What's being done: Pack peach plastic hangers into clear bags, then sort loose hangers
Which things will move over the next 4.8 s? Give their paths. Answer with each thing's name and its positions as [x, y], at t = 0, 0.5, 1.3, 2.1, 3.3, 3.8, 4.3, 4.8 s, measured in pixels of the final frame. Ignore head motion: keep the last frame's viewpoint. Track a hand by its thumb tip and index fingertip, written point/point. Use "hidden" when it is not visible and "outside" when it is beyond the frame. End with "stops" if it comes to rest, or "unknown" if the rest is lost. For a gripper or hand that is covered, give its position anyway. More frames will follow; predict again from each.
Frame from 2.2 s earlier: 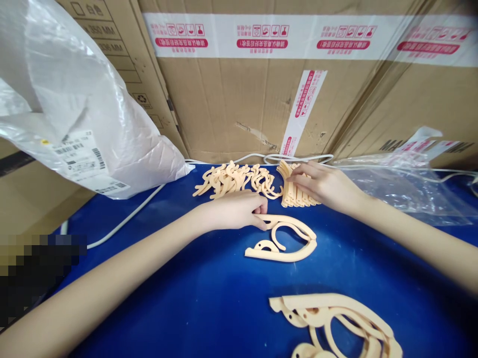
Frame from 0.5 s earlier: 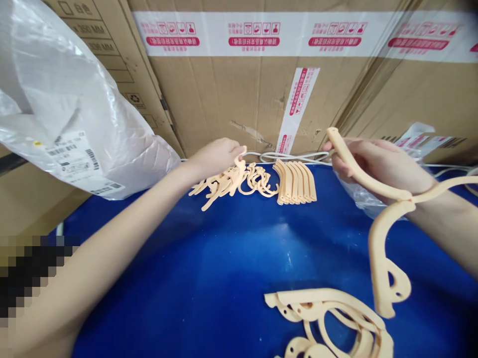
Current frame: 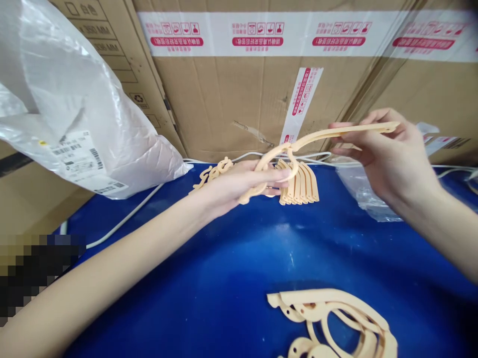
peach folding plastic hanger: [297, 148] [281, 179] [280, 161] [285, 169] [284, 168] [286, 169] [296, 160] [316, 141]
left hand: [288, 170]/[288, 178] [298, 190]/[304, 187] [287, 170]/[286, 174] [290, 175]/[289, 179] [286, 178]/[286, 180] [290, 178]/[289, 183] unknown
right hand: [342, 137]/[363, 129] [306, 177]/[306, 180] [306, 166]/[303, 167] [307, 193]/[294, 192] [298, 163]/[305, 156] [291, 176]/[295, 167] [298, 163]/[299, 177] [332, 146]/[330, 146]

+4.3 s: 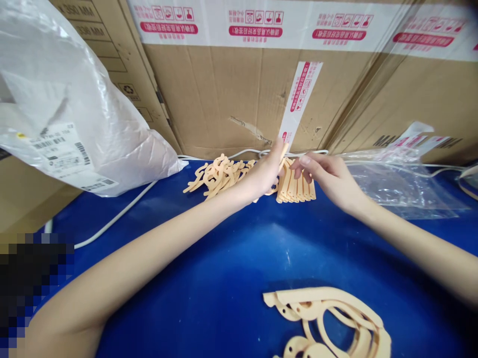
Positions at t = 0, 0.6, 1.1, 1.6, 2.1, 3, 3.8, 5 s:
peach folding plastic hanger: [294, 157] [315, 138] [318, 162] [350, 199] [342, 203] [323, 190] [291, 192] [306, 177]
right hand: [296, 160]/[297, 175] [331, 143]/[329, 143] [315, 157]/[324, 171] [317, 150]/[307, 165] [309, 155]/[302, 172] [334, 142]/[326, 148] [315, 172]/[300, 170] [310, 191]/[301, 190]

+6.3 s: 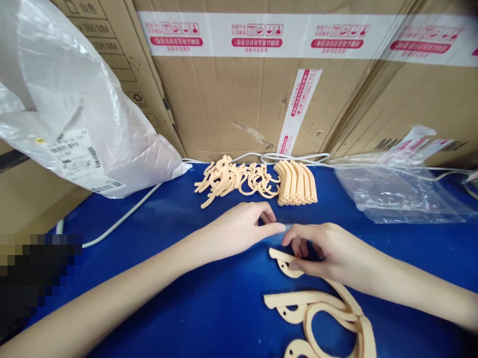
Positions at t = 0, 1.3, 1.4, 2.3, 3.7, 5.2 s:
peach folding plastic hanger: [329, 283] [380, 211] [340, 198] [279, 193] [285, 176] [341, 172]
left hand: [289, 228]/[278, 228] [225, 159]/[217, 154] [245, 149]/[244, 163] [288, 190]/[296, 192] [299, 134]/[292, 169] [283, 141]/[282, 168]
right hand: [288, 260]/[286, 250] [330, 148]/[320, 160] [346, 137]/[341, 148] [308, 187]/[299, 184] [301, 157]/[295, 182] [357, 130]/[358, 123]

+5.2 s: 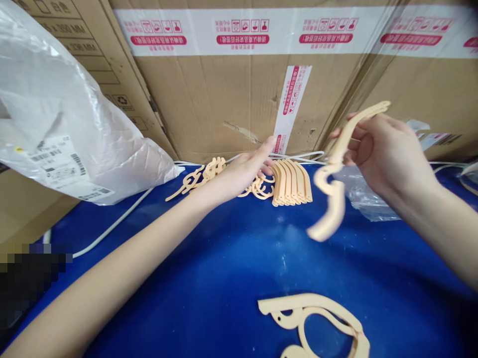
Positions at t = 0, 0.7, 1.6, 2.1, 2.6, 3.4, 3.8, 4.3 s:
peach folding plastic hanger: [333, 171] [281, 177] [321, 141] [310, 168] [304, 180] hidden hidden hidden
peach folding plastic hanger: [320, 320] [320, 320] [320, 320] [320, 320] [320, 317] [333, 273] [360, 253] [378, 234]
left hand: [273, 142]/[274, 169] [286, 163]/[292, 177] [221, 158]/[222, 167] [286, 277]/[268, 246] [296, 337]/[270, 293] [290, 210]/[287, 223] [278, 189]/[274, 194] [218, 156]/[214, 167]
right hand: [347, 128]/[348, 121] [311, 155]/[309, 168] [324, 149]/[324, 148] [321, 191]/[309, 192] [314, 191]/[307, 190] [301, 218]/[296, 213] [303, 199]/[305, 214] [321, 169]/[310, 172]

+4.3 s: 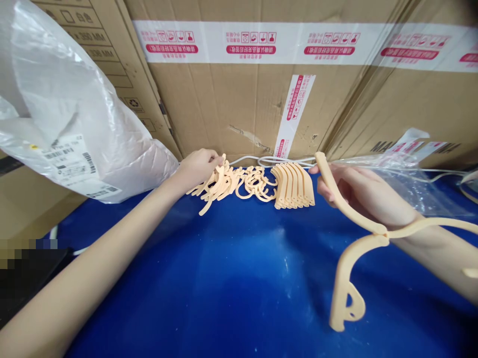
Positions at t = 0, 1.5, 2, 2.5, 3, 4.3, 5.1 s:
peach folding plastic hanger: [379, 237] [279, 215] [278, 209] [274, 200] [271, 199] [316, 179] [315, 160]
left hand: [223, 158]/[218, 169] [295, 226]/[306, 206] [291, 220]/[292, 213] [285, 190]/[282, 208] [282, 189]/[272, 205] [298, 184]/[284, 208] [285, 165]/[293, 200]
right hand: [324, 173]/[313, 175] [311, 197]/[295, 194] [320, 168]/[326, 168] [314, 176]/[313, 170] [311, 179]/[311, 173] [330, 181]/[320, 177] [356, 150]/[388, 141]

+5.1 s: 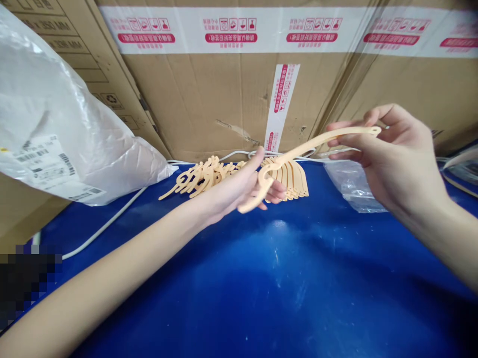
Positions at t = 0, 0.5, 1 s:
peach folding plastic hanger: [299, 152] [286, 165] [323, 149]
left hand: [270, 158]/[279, 194] [281, 169]/[283, 189] [203, 146]/[202, 156]
right hand: [337, 140]/[367, 129] [300, 177]/[300, 182] [326, 155]/[326, 154]

